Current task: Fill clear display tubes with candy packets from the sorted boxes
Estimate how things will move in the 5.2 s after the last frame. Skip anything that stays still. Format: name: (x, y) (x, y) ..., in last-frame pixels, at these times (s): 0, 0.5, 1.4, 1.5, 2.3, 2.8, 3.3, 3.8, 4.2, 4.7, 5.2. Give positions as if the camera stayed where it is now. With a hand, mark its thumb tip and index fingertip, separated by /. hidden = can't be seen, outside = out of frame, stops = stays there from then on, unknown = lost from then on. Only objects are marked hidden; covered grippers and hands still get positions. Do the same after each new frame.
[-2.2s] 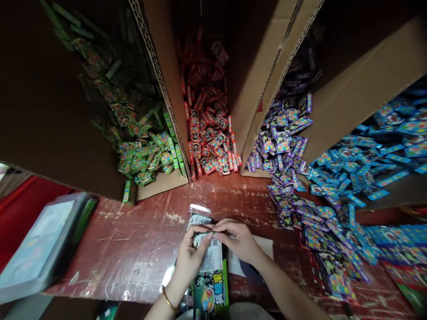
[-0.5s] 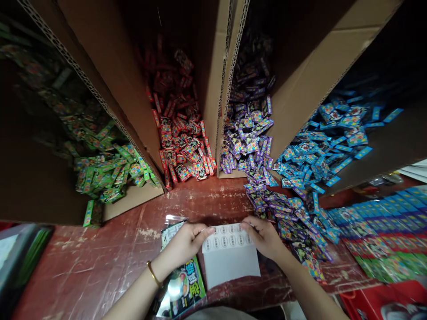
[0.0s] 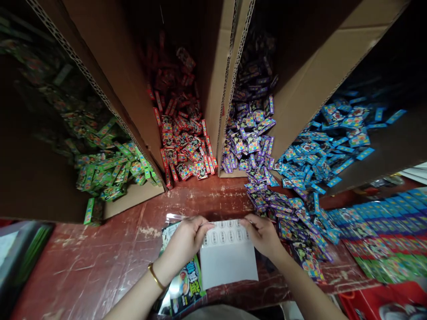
clear display pack with green printed card: (185, 269) (185, 269) (185, 269) (185, 269) (185, 269) (185, 269) (185, 269) (191, 281) (198, 283) (200, 284) (200, 217)
dark round slotted weight: hidden hidden (257, 242) (258, 242) (232, 247) stops
left hand: (212, 225)/(210, 234) (213, 229)/(208, 238) (212, 230)/(211, 237) (211, 229)/(212, 233) (212, 224)/(212, 226) (214, 222)/(212, 223) (192, 221)/(191, 212) (179, 244)/(179, 241) (202, 243)/(195, 236) (201, 239)/(195, 235) (159, 246)/(172, 231)
right hand: (242, 219)/(247, 233) (246, 225)/(249, 236) (250, 237)/(253, 227) (253, 240)/(258, 226) (245, 220)/(238, 215) (240, 219)/(235, 205) (221, 268)/(228, 227) (209, 288)/(221, 235) (201, 230)/(198, 205) (197, 235)/(193, 218) (220, 220)/(227, 196)

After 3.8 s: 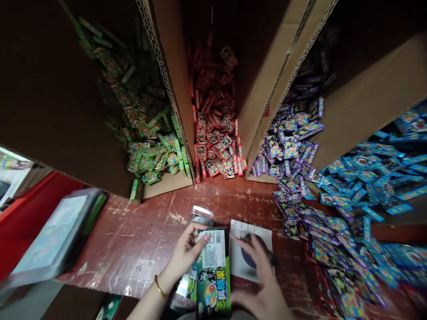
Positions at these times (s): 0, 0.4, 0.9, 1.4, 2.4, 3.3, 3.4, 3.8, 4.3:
clear display pack with green printed card: (213, 272) (219, 275) (221, 277) (226, 214) (226, 279) (226, 282) (226, 282) (227, 281) (230, 284)
left hand: (207, 234)/(205, 232) (229, 239)/(222, 230) (228, 235)/(222, 229) (194, 231)/(203, 220) (222, 237)/(220, 239) (223, 241)/(224, 236) (223, 239)/(223, 233) (227, 237)/(227, 240) (240, 244)/(232, 236)
right hand: (232, 284)/(248, 236) (230, 226)/(228, 201) (225, 230)/(220, 213) (250, 221)/(257, 198) (247, 245)/(255, 224) (233, 241)/(240, 216) (234, 238)/(240, 214) (240, 236)/(242, 218) (237, 229)/(240, 233)

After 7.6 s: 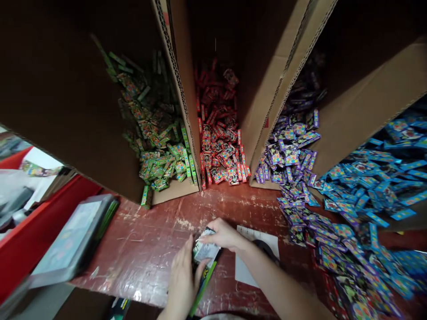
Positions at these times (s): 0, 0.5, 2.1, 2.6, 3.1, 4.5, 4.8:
clear display pack with green printed card: (199, 271) (210, 282) (235, 244) hidden hidden (242, 265) (243, 268)
blue candy packet: hidden hidden hidden (311, 193) (322, 201) (269, 233) (269, 239)
left hand: (205, 259)/(194, 236) (215, 247)/(206, 253) (213, 218)/(215, 217) unknown
right hand: (199, 239)/(202, 240) (224, 234)/(227, 245) (240, 238)/(231, 237) (312, 188)/(314, 186) (329, 200)/(330, 201) (261, 221)/(261, 223) (260, 226)/(260, 231)

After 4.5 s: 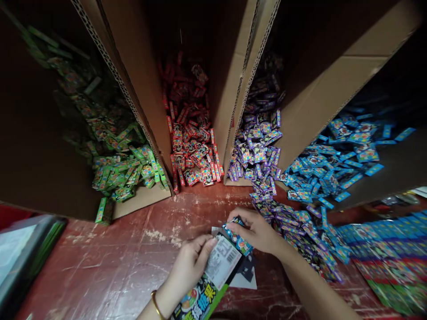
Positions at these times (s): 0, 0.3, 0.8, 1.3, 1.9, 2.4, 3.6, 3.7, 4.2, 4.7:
clear display pack with green printed card: (209, 279) (210, 282) (213, 272) (203, 279) (203, 264) (200, 267) (202, 277) (199, 278) (196, 279) (182, 262)
blue candy packet: (238, 236) (238, 242) (221, 225) hidden hidden hidden hidden hidden hidden hidden
purple candy packet: hidden hidden hidden hidden (264, 187) (268, 215) (207, 222) (200, 227) hidden hidden
left hand: (215, 242)/(220, 251) (218, 244)/(223, 253) (211, 231)/(218, 232) (198, 240)/(202, 243) (199, 233)/(200, 234) (200, 234)/(200, 240) (200, 236)/(205, 241) (197, 236)/(203, 239) (191, 242)/(197, 244) (176, 235)/(181, 238)
right hand: (230, 225)/(230, 227) (229, 231)/(230, 236) (227, 229)/(223, 221) (212, 244)/(213, 246) (262, 192)/(272, 193) (266, 215)/(268, 212) (201, 224)/(202, 217) (206, 229)/(202, 224) (202, 236)/(201, 238) (198, 177)/(194, 171)

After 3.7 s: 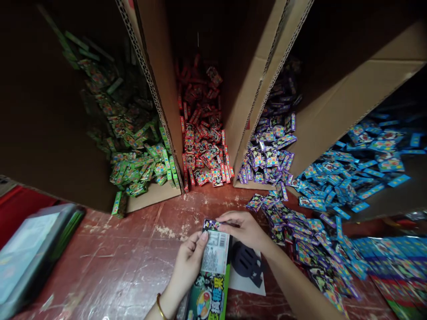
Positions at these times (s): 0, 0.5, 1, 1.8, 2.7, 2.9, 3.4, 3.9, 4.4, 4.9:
clear display pack with green printed card: (211, 276) (207, 277) (194, 258) (207, 279) (189, 267) (179, 268) (209, 279) (209, 283) (204, 281) (205, 292)
red candy packet: hidden hidden (207, 173) (211, 228) hidden hidden hidden hidden hidden hidden
green candy packet: hidden hidden hidden hidden (153, 163) (158, 188) (216, 224) (214, 233) hidden hidden
left hand: (210, 234)/(215, 238) (204, 240)/(208, 242) (189, 232)/(193, 236) (202, 242)/(208, 242) (181, 240)/(189, 242) (173, 240)/(181, 242) (205, 240)/(211, 241) (203, 242)/(202, 227) (202, 247)/(199, 233) (203, 249)/(199, 243)
right hand: (218, 229)/(214, 224) (214, 235)/(213, 237) (209, 177)/(205, 171) (216, 223)/(213, 221) (140, 170)/(142, 169) (163, 189)/(162, 184) (221, 224)/(217, 216) (219, 237)/(214, 231) (216, 243)/(212, 232) (216, 248)/(214, 244)

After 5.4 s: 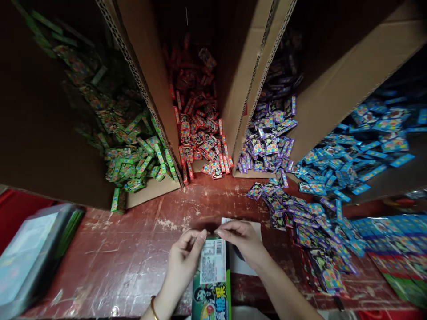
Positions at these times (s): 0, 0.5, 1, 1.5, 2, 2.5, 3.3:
clear display pack with green printed card: (211, 284) (222, 271) (223, 267) (224, 270) (224, 271) (222, 271) (222, 267)
left hand: (207, 236)/(207, 240) (229, 231)/(225, 230) (232, 230)/(228, 228) (233, 231)/(228, 229) (236, 239)/(227, 230) stops
right hand: (218, 235)/(217, 234) (248, 219)/(245, 216) (249, 221)/(246, 216) (242, 224)/(239, 206) (238, 222)/(240, 202) (241, 221)/(239, 205) (232, 225)/(236, 208)

